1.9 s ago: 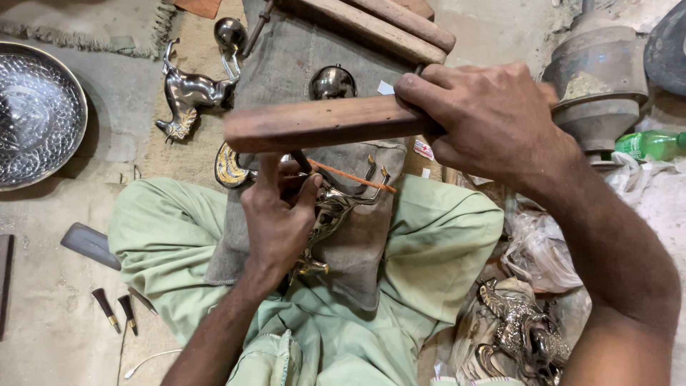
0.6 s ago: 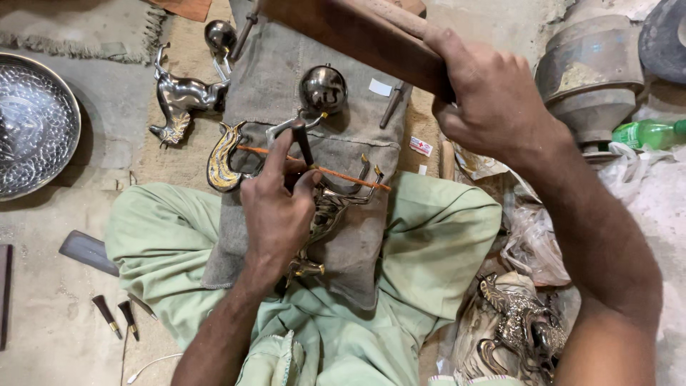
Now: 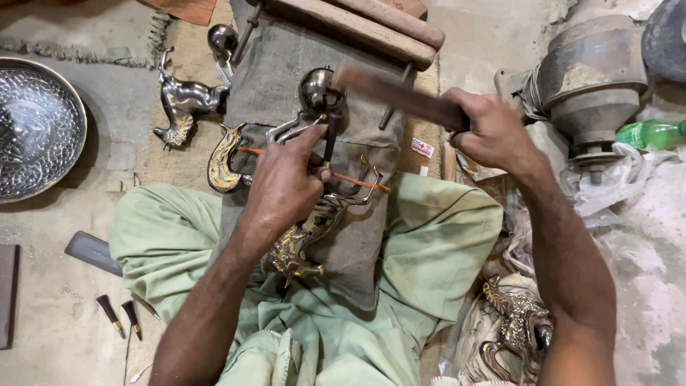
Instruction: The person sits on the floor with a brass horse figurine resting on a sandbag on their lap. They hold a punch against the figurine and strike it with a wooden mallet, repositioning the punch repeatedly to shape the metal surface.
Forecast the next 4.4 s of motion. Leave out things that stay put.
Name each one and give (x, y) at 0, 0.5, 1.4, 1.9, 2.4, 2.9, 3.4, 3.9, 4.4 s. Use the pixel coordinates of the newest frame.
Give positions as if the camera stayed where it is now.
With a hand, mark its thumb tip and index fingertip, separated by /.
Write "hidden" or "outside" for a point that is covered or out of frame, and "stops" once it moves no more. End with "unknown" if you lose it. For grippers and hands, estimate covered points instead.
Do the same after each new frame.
wooden stick mallet: (413, 102) (425, 129) (416, 209) (439, 256) (418, 225) (447, 204) (409, 131) (393, 103) (369, 110)
dark metal punch: (330, 139) (336, 131) (365, 175) (366, 201) (369, 181) (366, 175) (341, 134) (311, 139) (298, 145)
left hand: (327, 172)/(327, 126) (329, 160)/(342, 117) (344, 190)/(368, 170) (329, 188)/(388, 195) (331, 182)/(370, 180) (345, 185)/(378, 168) (317, 165)/(337, 122) (313, 167)/(303, 136) (306, 162)/(288, 116)
right hand: (457, 135)/(447, 111) (433, 188)/(442, 154) (401, 254)/(423, 228) (390, 266)/(404, 263) (387, 256)/(410, 244) (402, 239)/(422, 226) (439, 180)/(435, 145) (455, 126)/(433, 95) (437, 133)/(412, 94)

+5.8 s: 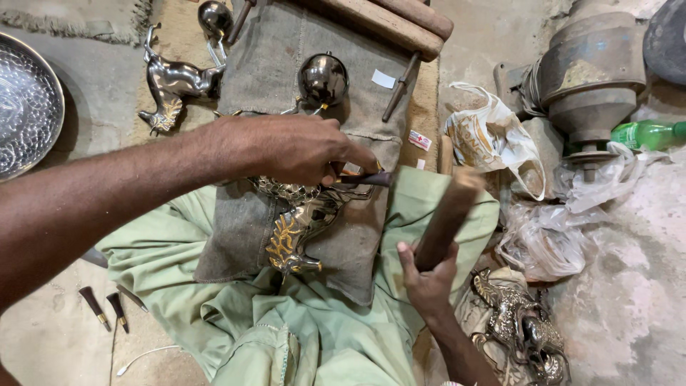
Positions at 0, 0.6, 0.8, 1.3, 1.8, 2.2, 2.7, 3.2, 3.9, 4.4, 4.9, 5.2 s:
wooden stick mallet: (446, 222) (456, 186) (463, 173) (404, 110) (381, 69) (399, 95) (442, 145) (425, 209) (453, 153) (453, 125) (426, 122) (424, 74)
dark metal punch: (364, 179) (366, 160) (363, 154) (336, 119) (302, 115) (313, 119) (353, 140) (359, 180) (356, 138) (358, 139) (349, 129) (321, 114)
left hand: (331, 182)/(379, 173) (331, 171)/(370, 155) (333, 166)/(370, 146) (316, 144)/(334, 102) (306, 149)/(297, 113) (311, 147)/(307, 108) (318, 158)/(352, 128) (328, 181)/(364, 174) (327, 158)/(364, 125) (331, 157)/(360, 130) (322, 146)/(349, 121) (309, 144)/(317, 104)
right hand: (401, 242)/(423, 238) (410, 227)/(432, 215) (412, 214)/(433, 198) (438, 164)/(430, 129) (449, 102)/(439, 66) (448, 137)/(440, 97) (433, 194)/(458, 167) (419, 237)/(446, 220) (433, 191)/(456, 171) (424, 181)/(447, 156) (425, 175)/(443, 145) (432, 145)/(441, 97)

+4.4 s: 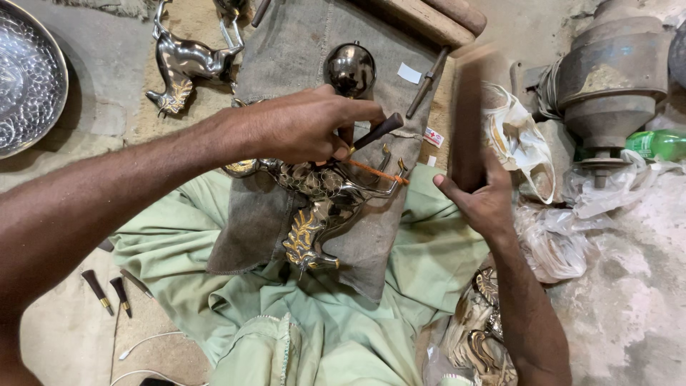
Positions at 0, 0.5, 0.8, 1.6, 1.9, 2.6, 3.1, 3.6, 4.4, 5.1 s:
wooden stick mallet: (468, 123) (441, 118) (444, 68) (362, 19) (417, 30) (441, 171) (470, 243) (487, 223) (499, 157) (426, 227)
dark metal punch: (375, 133) (366, 123) (338, 105) (289, 111) (316, 108) (367, 151) (373, 188) (380, 173) (363, 139) (375, 194)
left hand: (347, 150)/(378, 124) (338, 139)/(367, 114) (324, 135)/(334, 94) (311, 141)/(288, 112) (316, 144)/(311, 104) (323, 160)/(373, 136) (328, 174)/(371, 177) (342, 179)/(381, 166) (339, 165)/(353, 132) (338, 185)/(379, 186)
right hand: (435, 179)/(460, 154) (436, 172)/(456, 143) (446, 142)/(458, 94) (440, 45)/(431, 22) (461, 86)/(428, 15) (449, 216)/(476, 188) (430, 238)/(449, 240) (432, 234)/(457, 227) (447, 206)/(477, 192) (413, 240)/(439, 229)

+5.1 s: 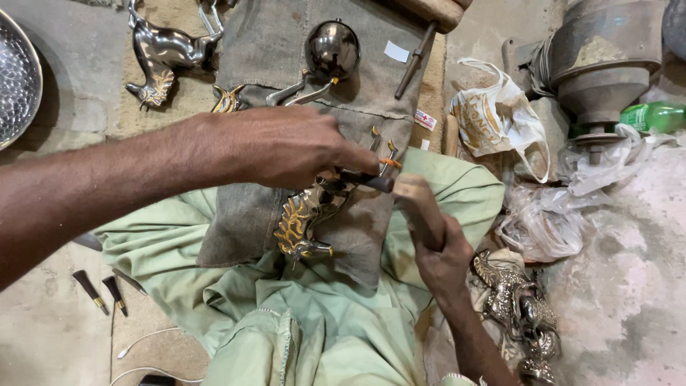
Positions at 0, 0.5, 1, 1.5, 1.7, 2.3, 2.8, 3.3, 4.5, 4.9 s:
wooden stick mallet: (421, 212) (423, 208) (406, 205) (410, 188) (429, 194) (462, 224) (473, 145) (421, 148) (455, 208) (475, 188)
dark metal punch: (367, 180) (368, 177) (362, 167) (334, 143) (370, 179) (380, 202) (355, 163) (305, 180) (375, 140) (346, 102)
left hand: (329, 172)/(371, 172) (328, 173)/(374, 171) (333, 163)/(364, 164) (331, 174)/(339, 127) (342, 185)/(390, 162) (334, 195)/(400, 197) (324, 186)/(361, 145) (314, 188)/(290, 165) (358, 170)/(391, 126) (328, 147)/(348, 90)
right hand: (409, 225)/(435, 213) (410, 228)/(437, 218) (398, 233)/(424, 216) (399, 225)/(426, 200) (412, 226)/(437, 205) (449, 224)/(475, 220) (487, 179)/(505, 148) (496, 145)/(466, 101) (437, 234)/(463, 216) (440, 228)/(464, 214)

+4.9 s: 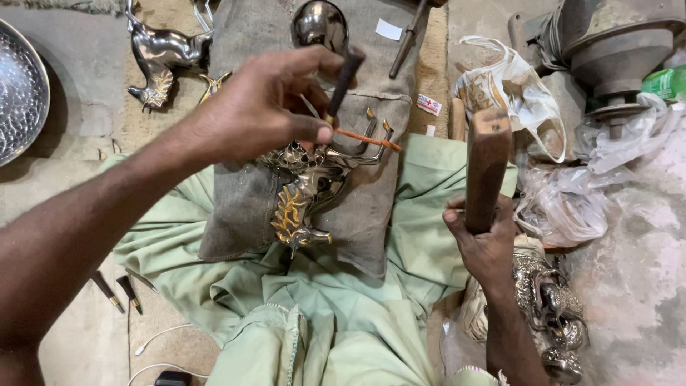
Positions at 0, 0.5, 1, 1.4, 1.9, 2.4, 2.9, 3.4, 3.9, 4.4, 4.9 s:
wooden stick mallet: (486, 172) (470, 174) (442, 188) (452, 192) (448, 156) (424, 75) (370, 116) (365, 96) (379, 92) (417, 104) (434, 178)
dark metal punch: (342, 88) (382, 169) (382, 181) (390, 184) (382, 167) (331, 137) (300, 165) (317, 147) (322, 142) (349, 145) (380, 175)
left hand: (326, 135)/(343, 75) (350, 180)/(403, 157) (350, 183)/(413, 165) (354, 187)/(396, 176) (347, 179)/(402, 154) (332, 171)/(330, 117) (319, 180)/(292, 156) (329, 171)/(309, 124) (325, 171)/(311, 123) (330, 177)/(345, 127) (334, 193)/(387, 155)
right hand: (450, 215)/(476, 200) (438, 215)/(461, 208) (439, 214)/(458, 198) (432, 219)/(453, 201) (441, 196)/(463, 170) (452, 143)/(447, 91) (467, 127)/(427, 82) (454, 108)/(427, 58) (462, 128)/(435, 62) (464, 169)/(457, 111) (431, 222)/(458, 194)

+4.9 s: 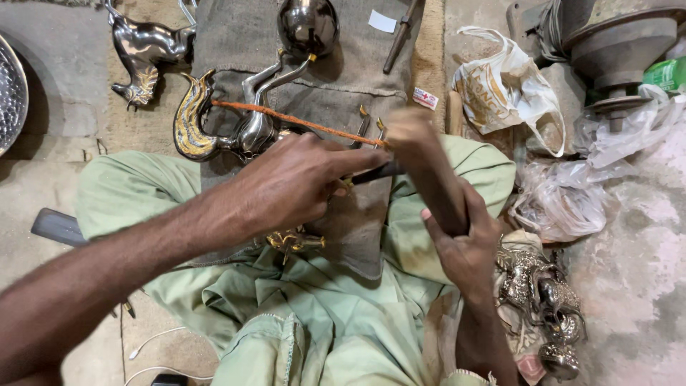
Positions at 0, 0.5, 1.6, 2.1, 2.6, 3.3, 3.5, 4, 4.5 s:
wooden stick mallet: (431, 175) (426, 237) (441, 212) (464, 128) (440, 59) (366, 60) (362, 94) (382, 107) (354, 86)
dark metal punch: (375, 174) (378, 212) (386, 195) (365, 144) (327, 125) (309, 148) (307, 148) (297, 145) (305, 145)
left hand: (328, 192)/(382, 152) (347, 205)/(398, 207) (343, 183)/(397, 186) (322, 163)/(379, 127) (312, 165)/(320, 103) (307, 172)/(299, 130) (313, 171)/(299, 132) (319, 168)/(287, 132) (318, 168)/(291, 130)
right hand: (428, 219)/(455, 191) (406, 242)/(436, 234) (420, 229)/(451, 212) (463, 175)/(491, 134) (470, 121)/(476, 58) (453, 134)/(451, 66) (461, 128)/(436, 69) (461, 144)/(454, 87) (474, 128)/(452, 59)

